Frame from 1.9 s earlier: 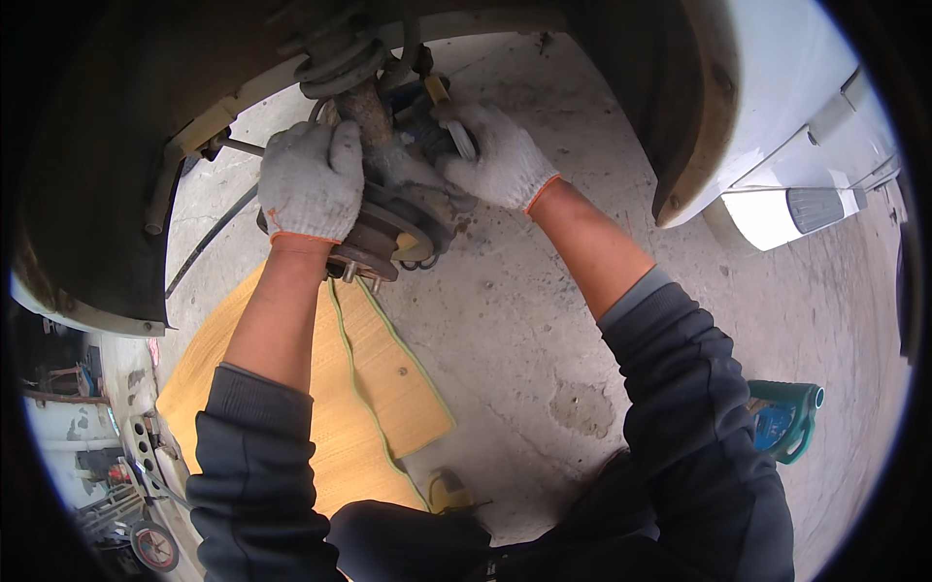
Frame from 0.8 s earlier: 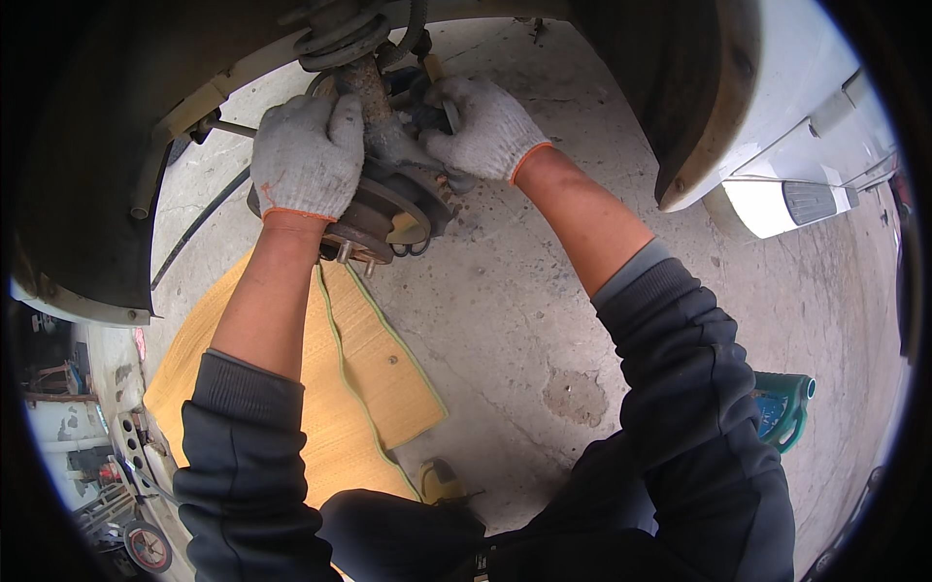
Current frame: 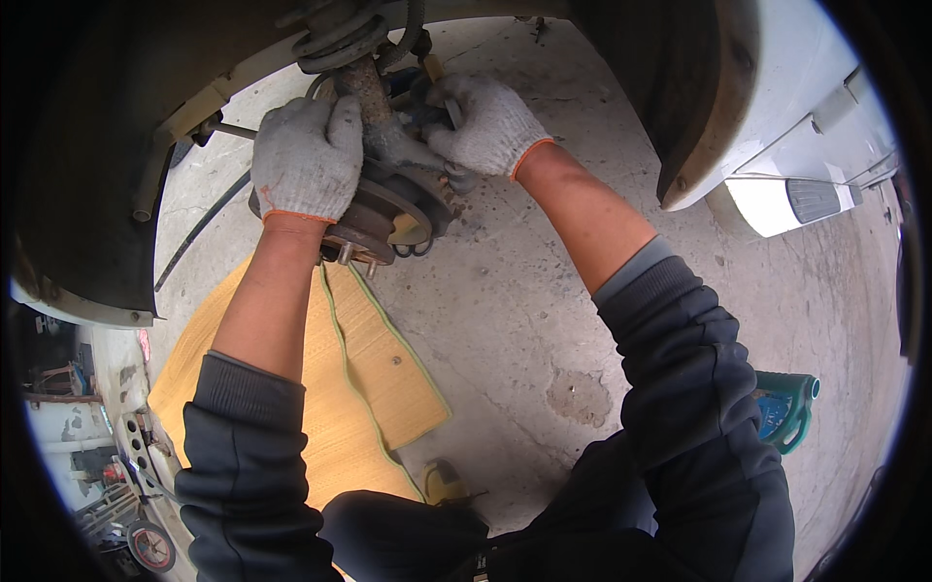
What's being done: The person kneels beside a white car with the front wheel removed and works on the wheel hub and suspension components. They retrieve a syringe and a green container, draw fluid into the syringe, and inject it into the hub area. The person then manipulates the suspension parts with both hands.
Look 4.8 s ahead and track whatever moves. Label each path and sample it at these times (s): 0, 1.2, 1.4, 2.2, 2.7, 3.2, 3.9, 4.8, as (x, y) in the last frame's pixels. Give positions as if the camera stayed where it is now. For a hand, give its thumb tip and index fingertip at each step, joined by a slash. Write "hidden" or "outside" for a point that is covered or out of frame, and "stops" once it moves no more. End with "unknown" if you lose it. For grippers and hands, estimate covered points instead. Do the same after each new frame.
right hand: (433, 133)/(441, 100) (417, 148)/(431, 93) (428, 127)/(434, 99) (431, 125)/(431, 95) (428, 124)/(435, 94) (438, 131)/(441, 99) (430, 125)/(437, 95) (437, 118)/(443, 92)

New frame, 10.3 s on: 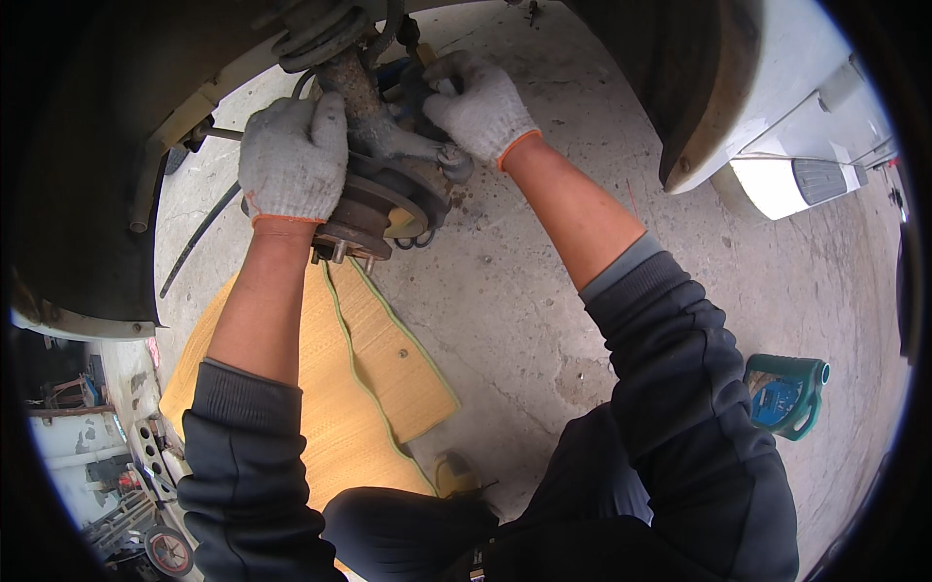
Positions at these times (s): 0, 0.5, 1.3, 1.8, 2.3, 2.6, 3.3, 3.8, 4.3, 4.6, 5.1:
small brush with yellowish bristles: (438, 77) (436, 73) (431, 76) (432, 71) (437, 73) (428, 68) hidden hidden hidden hidden (506, 57)
left hand: (337, 104)/(321, 122) (336, 104)/(322, 122) (335, 104)/(322, 119) (334, 101)/(321, 123) (336, 104)/(321, 122) (343, 96)/(328, 120) (404, 146)/(374, 115) (392, 144)/(363, 118) (382, 154)/(346, 118) (370, 161)/(338, 124) (369, 168)/(340, 141)
right hand: (429, 100)/(435, 75) (427, 98)/(431, 74) (427, 102)/(427, 78) (428, 98)/(427, 74) (432, 96)/(436, 73) (432, 97)/(426, 64) (476, 51)/(471, 31) (496, 45)/(487, 32) (455, 20)/(440, 12) (465, 17)/(448, 14) (525, 52)/(512, 45)

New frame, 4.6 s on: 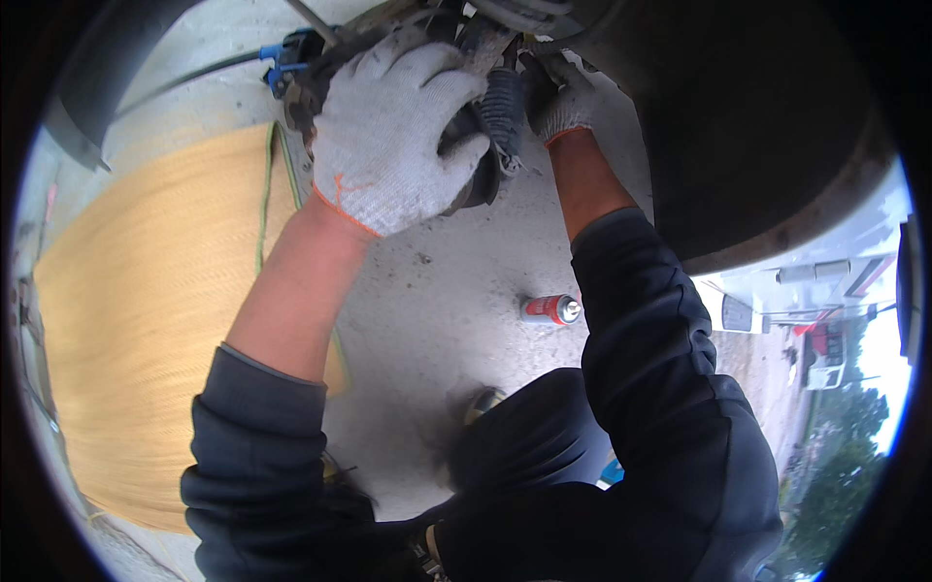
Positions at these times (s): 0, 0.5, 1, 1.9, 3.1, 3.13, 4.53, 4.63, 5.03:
small brush with yellowish bristles: hidden (580, 116) (566, 98) (541, 40) hidden hidden hidden hidden hidden
left hand: (471, 132)/(473, 82) (450, 134)/(435, 91) (401, 103)/(410, 72) (405, 77)/(405, 45) (376, 83)/(393, 57) (377, 86)/(392, 59) (387, 107)/(407, 75) stops
right hand: (559, 59)/(545, 46) (600, 125)/(587, 110) (577, 120)/(569, 105) (557, 57)/(548, 38) (516, 15)/(513, 6) (518, 16)/(515, 4) (504, 19)/(508, 12) stops

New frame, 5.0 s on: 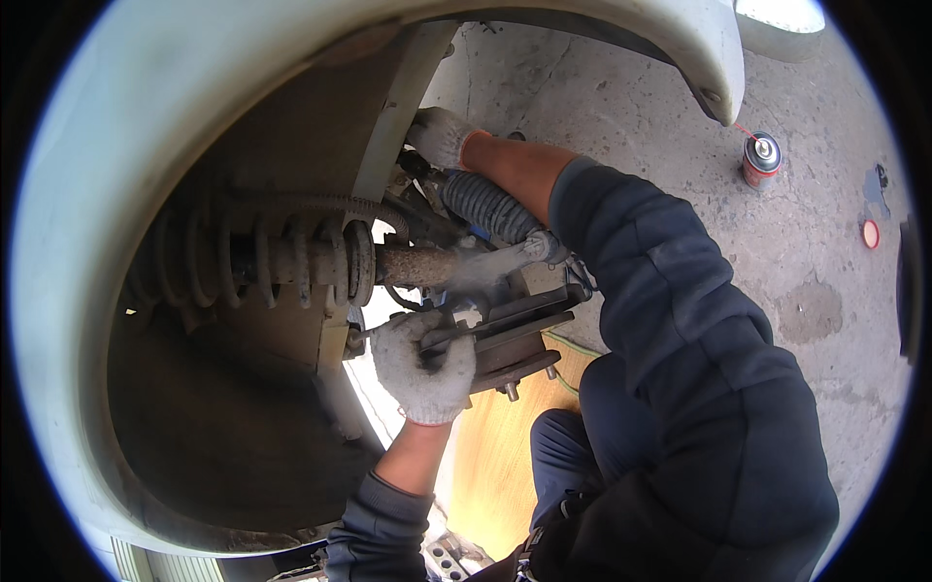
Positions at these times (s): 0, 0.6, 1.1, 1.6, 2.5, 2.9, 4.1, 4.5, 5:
small brush with yellowish bristles: hidden hidden hidden hidden hidden hidden (463, 117) (464, 132) (408, 115)
left hand: (459, 338)/(432, 320) (460, 340)/(432, 319) (448, 339)/(432, 321) (448, 339)/(431, 319) (446, 341)/(433, 320) (446, 341)/(432, 320) (429, 332)/(410, 318) (423, 329)/(401, 319) (416, 342)/(412, 321)
right hand: (410, 138)/(404, 132) (405, 134)/(397, 128) (407, 131)/(398, 127) (409, 135)/(401, 130) (409, 127)/(401, 126) (407, 125)/(406, 129) (464, 133)/(462, 139) (474, 155)/(464, 143) (402, 141)/(404, 145)

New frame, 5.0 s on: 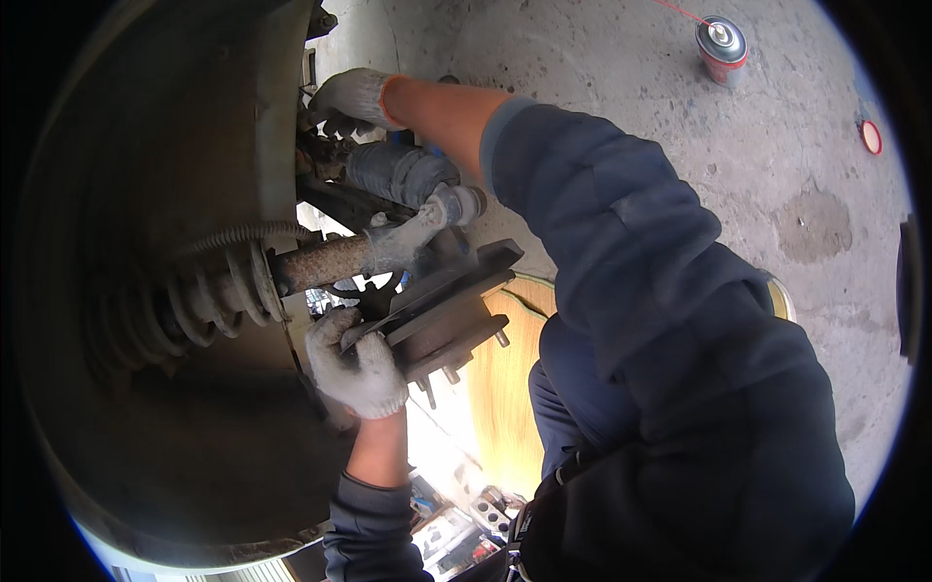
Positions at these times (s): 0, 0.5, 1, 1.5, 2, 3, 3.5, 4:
left hand: (356, 335)/(350, 314) (359, 331)/(351, 316) (383, 327)/(360, 312) (390, 323)/(362, 311) (371, 326)/(360, 311) (394, 323)/(364, 309) stops
right hand: (311, 128)/(318, 129) (301, 111)/(307, 121) (312, 97)/(317, 117) (327, 112)/(332, 114) (336, 108)/(334, 102) (312, 97)/(310, 114) (300, 112)/(310, 102) (339, 102)/(332, 90)

